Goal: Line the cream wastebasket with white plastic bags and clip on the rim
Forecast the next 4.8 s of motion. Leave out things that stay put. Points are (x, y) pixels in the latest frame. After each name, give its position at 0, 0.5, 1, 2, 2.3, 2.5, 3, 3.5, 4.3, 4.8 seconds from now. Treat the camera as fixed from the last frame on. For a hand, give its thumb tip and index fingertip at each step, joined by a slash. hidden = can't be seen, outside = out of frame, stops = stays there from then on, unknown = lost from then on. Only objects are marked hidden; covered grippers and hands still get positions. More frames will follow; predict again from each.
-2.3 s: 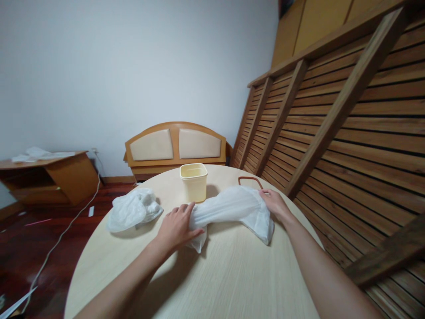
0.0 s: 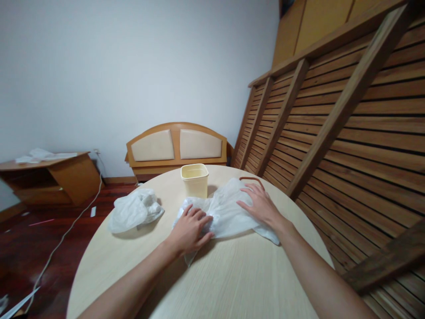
white plastic bag: (224, 215) (233, 201) (216, 219) (222, 223) (222, 225) (217, 222) (216, 222) (213, 222) (173, 222) (169, 222)
left hand: (213, 235)/(214, 221) (218, 233)/(220, 211) (216, 232)/(211, 224) (221, 234)/(220, 207) (224, 240)/(221, 213) (205, 226)/(209, 225) (204, 225)/(206, 225) (210, 228)/(205, 226) (219, 231)/(218, 236) (210, 209)/(208, 228)
right hand: (239, 203)/(240, 191) (216, 239)/(211, 218) (220, 240)/(216, 219) (237, 225)/(228, 224) (238, 224)/(226, 218) (242, 225)/(232, 222) (230, 242)/(222, 202) (225, 224)/(225, 224) (226, 227)/(228, 228) (227, 211)/(223, 214)

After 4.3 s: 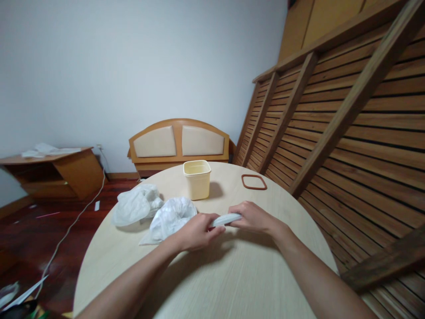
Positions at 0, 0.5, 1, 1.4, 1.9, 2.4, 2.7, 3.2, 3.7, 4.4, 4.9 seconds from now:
white plastic bag: (176, 217) (172, 216) (169, 217) (170, 219) (171, 219) (169, 216) (169, 216) (184, 237) (173, 217) (178, 218) (180, 217)
left hand: (222, 227)/(220, 232) (213, 205)/(211, 224) (216, 220)/(215, 207) (227, 227)/(219, 235) (224, 221)/(221, 235) (222, 219)/(215, 234) (215, 207)/(211, 222) (210, 206)/(215, 211) (213, 203)/(216, 200) (219, 223)/(221, 220) (215, 219)/(219, 221)
right hand: (229, 223)/(231, 224) (230, 207)/(226, 210) (225, 215)/(223, 217) (223, 226)/(224, 227) (218, 237)/(206, 209) (222, 227)/(219, 230) (225, 212)/(214, 208) (224, 206)/(221, 205) (217, 214)/(214, 214) (218, 223)/(219, 219) (217, 230)/(209, 212)

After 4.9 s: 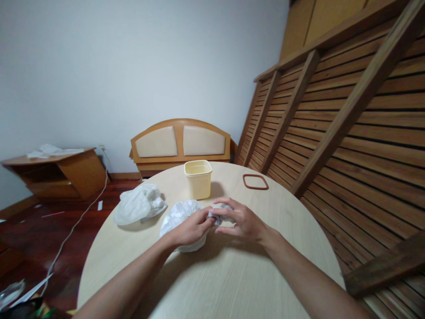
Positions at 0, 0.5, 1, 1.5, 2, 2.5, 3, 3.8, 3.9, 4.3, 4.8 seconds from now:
white plastic bag: (181, 216) (181, 216) (183, 217) (182, 217) (180, 217) (196, 235) (200, 232) (201, 232) (201, 231) (201, 231) (183, 217)
left hand: (216, 218)/(220, 220) (219, 225)/(219, 209) (220, 225)/(222, 216) (221, 220)/(217, 207) (216, 205)/(210, 205) (212, 204)/(207, 210) (208, 208)/(209, 200) (210, 206)/(205, 200) (210, 204)/(205, 200) (212, 207)/(211, 202) (217, 213)/(217, 205)
right hand: (218, 229)/(210, 212) (222, 216)/(220, 214) (217, 220)/(211, 216) (219, 210)/(216, 204) (215, 212)/(216, 201) (218, 213)/(215, 208) (221, 208)/(220, 206) (215, 217)/(214, 218) (216, 216)/(215, 216) (219, 215)/(211, 212) (217, 212)/(216, 211)

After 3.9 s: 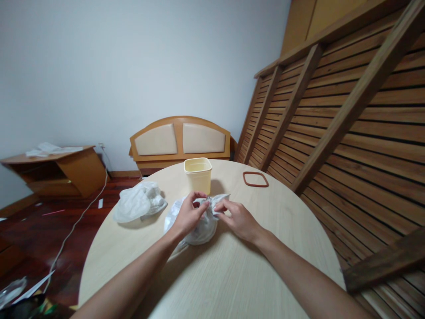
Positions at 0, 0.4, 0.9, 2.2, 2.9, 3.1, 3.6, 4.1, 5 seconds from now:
white plastic bag: (201, 229) (201, 228) (183, 215) (181, 215) (180, 216) (179, 215) (202, 234) stops
left hand: (210, 201)/(205, 197) (212, 204)/(211, 200) (217, 211)/(217, 202) (212, 207)/(213, 206) (211, 206)/(212, 204) (211, 207)/(213, 208) (213, 206)/(214, 211) (214, 206)/(214, 204) (215, 209)/(211, 204)
right hand: (216, 213)/(215, 214) (219, 213)/(211, 210) (218, 210)/(216, 209) (215, 205)/(214, 200) (215, 204)/(211, 206) (216, 204)/(214, 208) (213, 207)/(211, 210) (213, 209)/(216, 204) (215, 206)/(218, 204)

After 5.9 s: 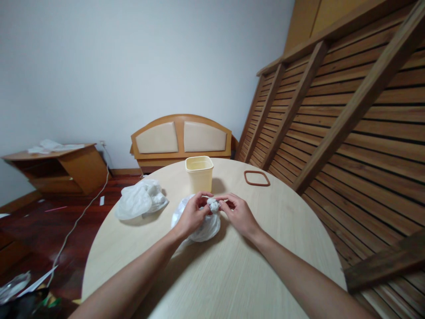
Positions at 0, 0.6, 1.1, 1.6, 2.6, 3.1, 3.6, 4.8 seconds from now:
white plastic bag: (205, 227) (207, 226) (209, 224) (212, 215) (215, 216) (216, 213) (248, 196) (282, 192)
left hand: (216, 204)/(213, 198) (217, 202)/(213, 202) (216, 203)/(214, 198) (213, 214)/(207, 195) (215, 234)/(214, 197) (215, 233)/(210, 193) (216, 227)/(212, 202) (215, 227)/(215, 213)
right hand: (219, 201)/(214, 202) (216, 207)/(215, 205) (218, 207)/(216, 198) (226, 208)/(222, 190) (221, 229)/(215, 199) (215, 228)/(209, 202) (245, 200)/(247, 186) (263, 187)/(274, 179)

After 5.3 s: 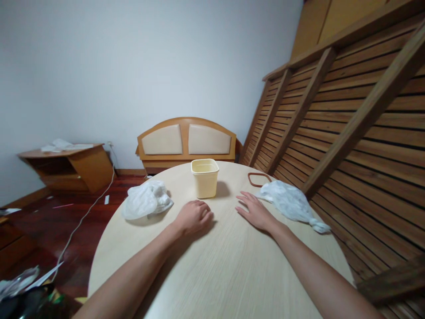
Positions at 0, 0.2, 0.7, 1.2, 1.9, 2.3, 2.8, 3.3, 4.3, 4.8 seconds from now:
white plastic bag: (147, 200) (147, 200) (154, 201) (199, 232) (215, 214) (213, 220) (217, 216) (224, 213) (215, 208) (219, 206)
left hand: (212, 213)/(211, 215) (179, 191)/(176, 185) (181, 197)/(173, 200) (205, 209)/(204, 209) (211, 206)/(207, 209) (212, 204)/(208, 210) (213, 206)/(209, 199) (201, 216)/(206, 208) (195, 200)/(199, 196) (188, 200)/(191, 197)
right hand: (237, 208)/(236, 198) (235, 211)/(234, 202) (235, 212)/(234, 204) (224, 236)/(215, 212) (250, 198)/(245, 192) (245, 195)/(241, 196) (245, 199)/(242, 196) (260, 191)/(261, 186) (232, 219)/(228, 210) (260, 191)/(255, 190)

